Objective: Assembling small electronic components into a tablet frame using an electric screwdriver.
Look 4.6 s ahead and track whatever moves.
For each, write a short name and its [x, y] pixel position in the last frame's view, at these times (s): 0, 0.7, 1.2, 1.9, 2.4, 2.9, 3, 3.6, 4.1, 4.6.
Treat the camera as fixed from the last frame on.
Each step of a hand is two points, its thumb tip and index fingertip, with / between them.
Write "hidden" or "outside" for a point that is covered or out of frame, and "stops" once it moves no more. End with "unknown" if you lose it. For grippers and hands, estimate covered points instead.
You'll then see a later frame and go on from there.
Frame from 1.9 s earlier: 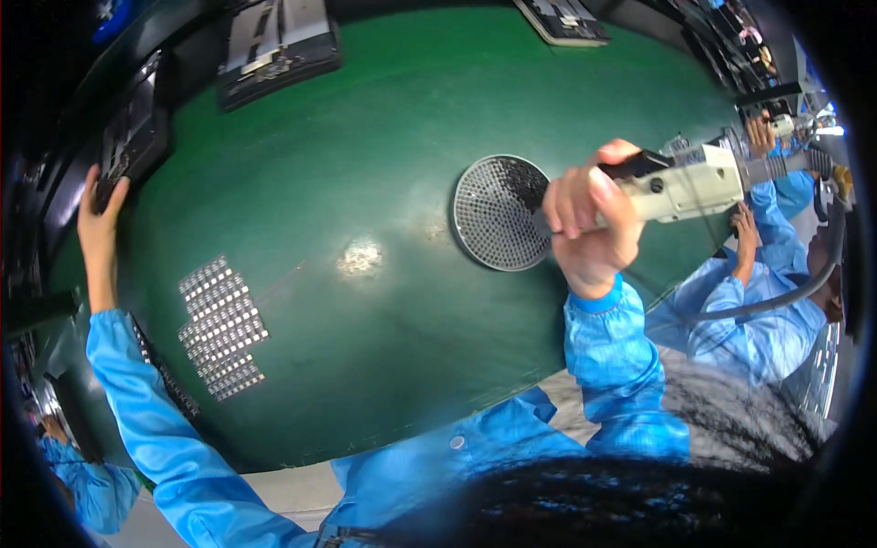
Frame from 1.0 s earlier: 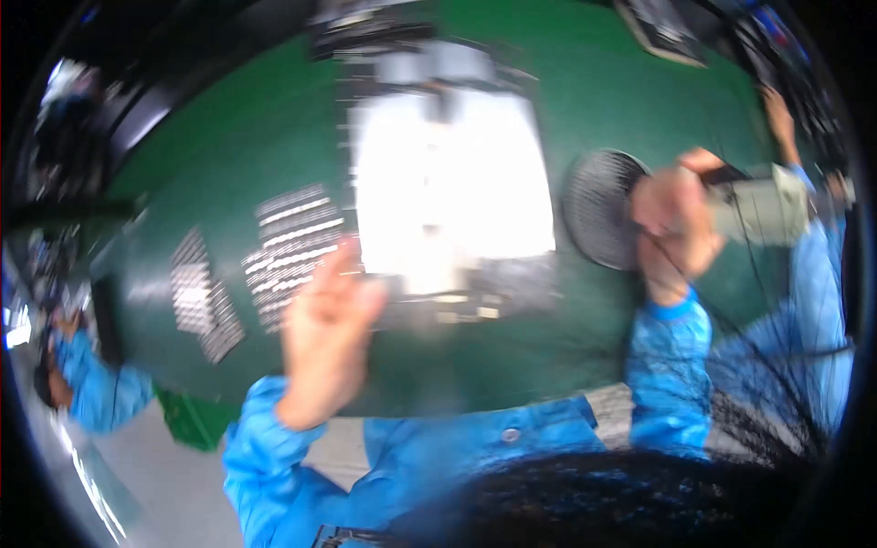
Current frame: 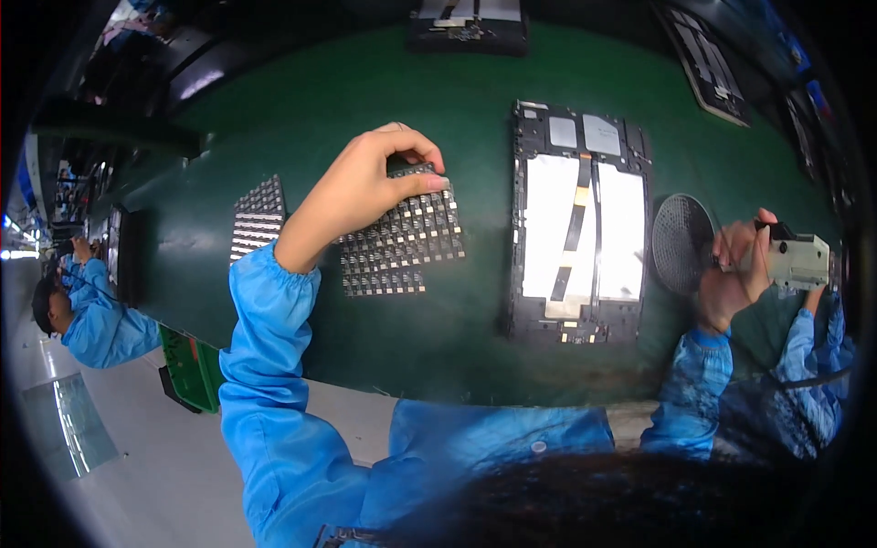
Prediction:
pale green electric screwdriver: [787, 259] [741, 261] [707, 268] [628, 256] [609, 253] [625, 253] [641, 256] [791, 284] [783, 270] [776, 271]
black tablet frame with silver panels: [578, 223] [569, 224] [570, 224] [560, 221] [557, 221] [560, 220] [561, 220] [583, 222] [585, 221] [577, 222]
sheet of small circuit boards: [415, 215] [407, 199] stops
left hand: [439, 187]/[432, 170] [509, 280]/[518, 263] [513, 279]/[508, 255] [507, 292]/[501, 256] [507, 292]/[502, 259] [515, 285]/[502, 252] [513, 285]/[500, 252] [504, 287]/[496, 255] [503, 287]/[496, 253] [494, 285]/[483, 252]
right hand: [764, 233]/[758, 206] [741, 246]/[718, 173] [703, 252]/[670, 182] [565, 218]/[566, 181] [539, 225]/[547, 204] [511, 243]/[538, 211] [494, 269]/[528, 230] [764, 241]/[771, 225] [747, 238]/[754, 217] [739, 234]/[744, 225]

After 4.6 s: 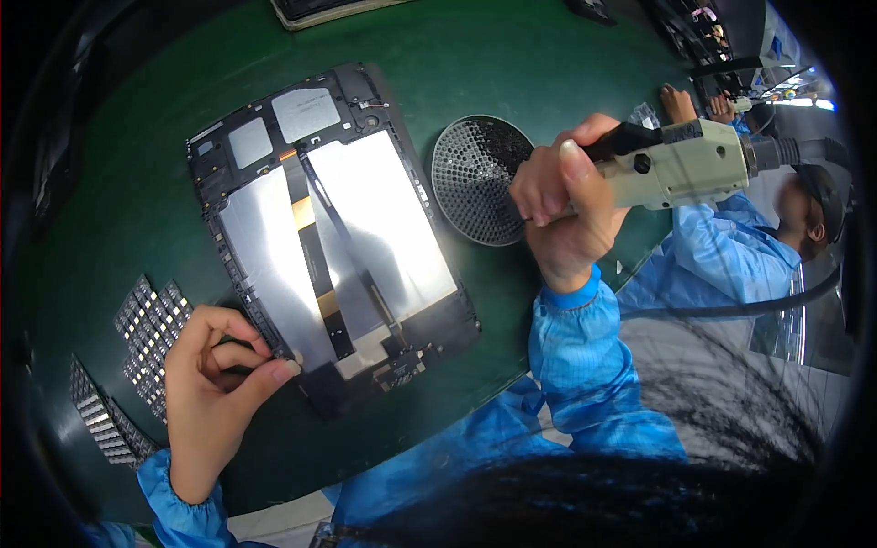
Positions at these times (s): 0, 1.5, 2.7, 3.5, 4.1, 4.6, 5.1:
pale green electric screwdriver: [655, 170] [330, 473] [751, 151] [721, 150] [680, 181] [672, 161] [682, 171]
black tablet frame with silver panels: [330, 236] [302, 259] [263, 228] [69, 135] stops
black tablet frame with silver panels and beige edge: hidden hidden outside outside [251, 6] [332, 187] [336, 201]
left hand: [283, 364]/[251, 335] [289, 350]/[269, 332] [215, 430]/[215, 332] [177, 84]/[145, 51] [160, 65]/[182, 59] [288, 358]/[232, 301] [196, 326]/[143, 269]
right hand: [573, 140]/[577, 122] [270, 404]/[281, 366] [709, 119]/[689, 83] [665, 146]/[648, 103] [609, 171]/[610, 126] [593, 151]/[588, 112] [646, 157]/[616, 117]

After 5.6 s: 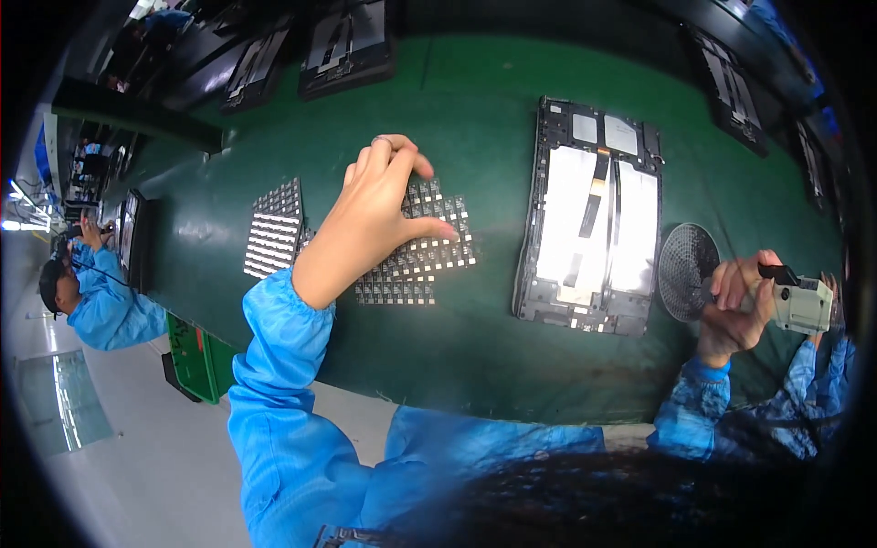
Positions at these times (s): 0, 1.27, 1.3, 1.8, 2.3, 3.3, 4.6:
pale green electric screwdriver: [791, 301] [729, 264] [723, 259] [664, 229] [669, 219] [650, 208] [789, 289]
black tablet frame with silver panels and beige edge: [591, 216] [589, 220] [589, 221] [590, 220] [596, 216] [592, 216] [608, 224]
sheet of small circuit boards: [432, 230] [432, 204] stops
left hand: [446, 229]/[426, 166] [529, 255]/[530, 243] [528, 256]/[528, 244] [531, 276]/[523, 244] [539, 272]/[529, 242] [540, 272]/[527, 246] [519, 272]/[516, 238]
right hand: [771, 287]/[762, 247] [711, 244]/[674, 183] [703, 234]/[663, 177] [629, 206]/[588, 165] [648, 193]/[598, 161] [559, 176]/[566, 184] [750, 251]/[758, 234]

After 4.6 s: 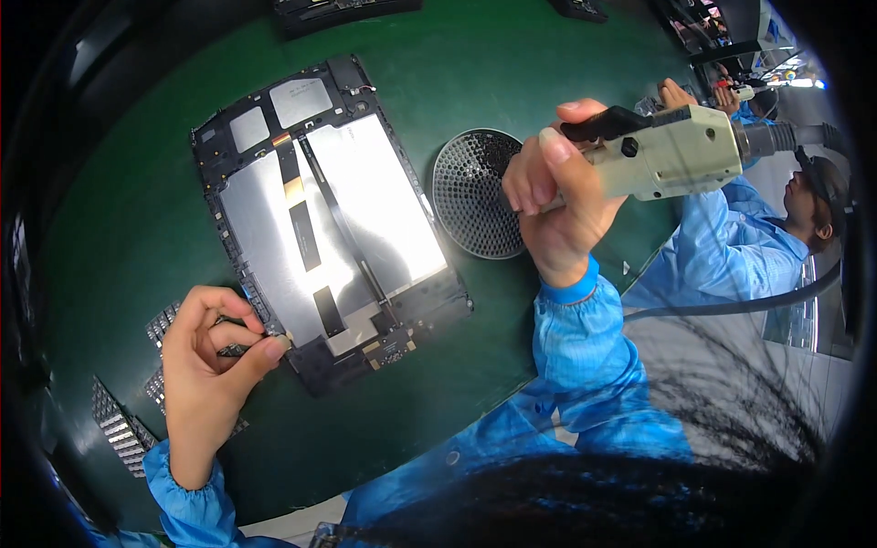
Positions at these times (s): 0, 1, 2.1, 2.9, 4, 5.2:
pale green electric screwdriver: [651, 156] [687, 196] [293, 464] [318, 512] [381, 441] [337, 338]
black tablet frame with silver panels and beige edge: [329, 223] [290, 264] [257, 272] [249, 279] [278, 258] [304, 224]
left hand: [276, 344]/[248, 316] [275, 337]/[255, 313] [270, 330]/[256, 318] [295, 388]/[276, 350] [261, 345]/[243, 323] [303, 400]/[244, 326]
right hand: [556, 134]/[561, 100] [613, 154]/[601, 107] [255, 388]/[211, 330] [316, 468]/[202, 417] [292, 408]/[313, 280] [233, 367]/[240, 325]

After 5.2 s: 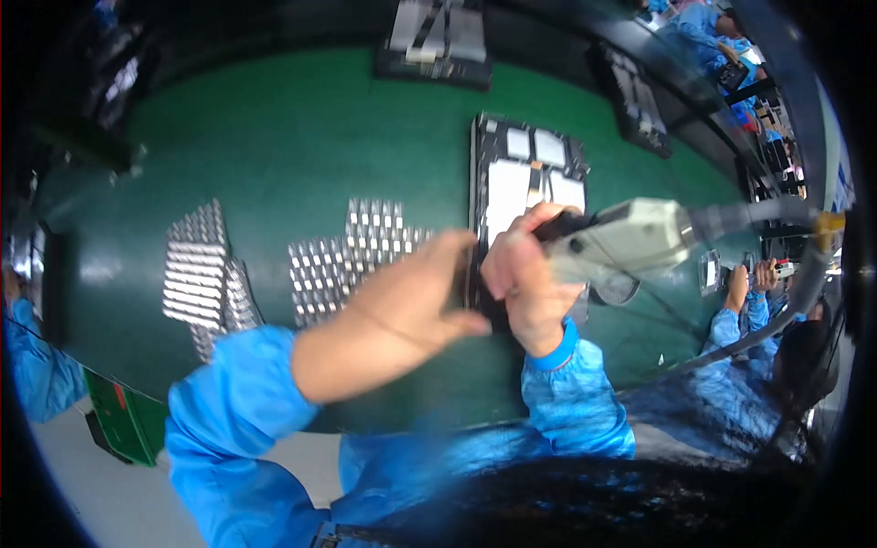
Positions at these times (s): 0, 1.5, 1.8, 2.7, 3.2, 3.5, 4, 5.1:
pale green electric screwdriver: [610, 242] [735, 268] [726, 271] [735, 281] [756, 295] [758, 299] [769, 307] [754, 323]
black tablet frame with silver panels and beige edge: [529, 212] [507, 61] stops
black tablet frame with silver panels: hidden [408, 28] [414, 20] [553, 232] [601, 278] [601, 278] [601, 278] [595, 286]
sheet of small circuit boards: [384, 236] [384, 236] [384, 236] [384, 236] [384, 236] [411, 264] [425, 261] [427, 241]
left hand: [477, 316]/[469, 243] [375, 81]/[368, 33] [373, 41]/[348, 19] [469, 328]/[430, 266] [450, 267]/[440, 188] [457, 223]/[447, 176] [499, 234]/[501, 217] [547, 346]/[551, 310]
right hand: [512, 243]/[521, 228] [705, 254]/[708, 235] [684, 256]/[689, 239] [694, 264]/[700, 246] [732, 280]/[729, 254] [737, 283]/[734, 257] [753, 291]/[747, 258] [746, 314]/[740, 271]

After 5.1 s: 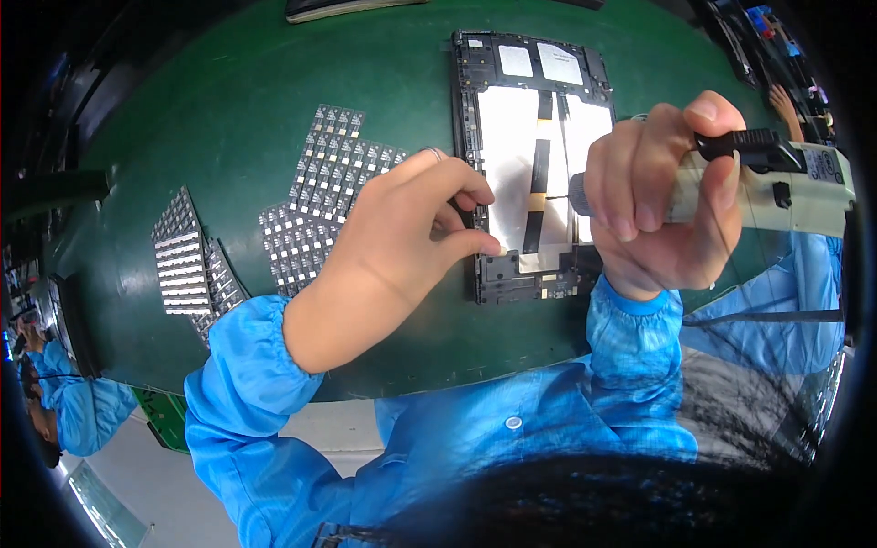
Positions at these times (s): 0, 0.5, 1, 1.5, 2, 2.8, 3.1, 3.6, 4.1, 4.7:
pale green electric screwdriver: [754, 189] [740, 178] [655, 201] [634, 218] [673, 178] [795, 203] [783, 189] [784, 173] stops
black tablet frame with silver panels: [536, 167] [536, 166] [540, 165] [536, 173] [546, 163] [567, 164] [571, 155] [579, 152] stops
left hand: [487, 246]/[480, 203] [472, 243]/[463, 203] [480, 252]/[469, 207] [479, 259]/[465, 222] [499, 247]/[472, 209] [488, 248]/[467, 206] [485, 247]/[463, 201] [498, 244]/[474, 199] stops
right hand: [739, 176]/[699, 96] [682, 137]/[627, 79] [552, 180]/[545, 121] [520, 188]/[525, 145] [507, 176]/[528, 135] [758, 170]/[759, 151] [743, 161]/[744, 136] [743, 143]/[741, 121] [737, 136]/[737, 119] [735, 135]/[734, 121]

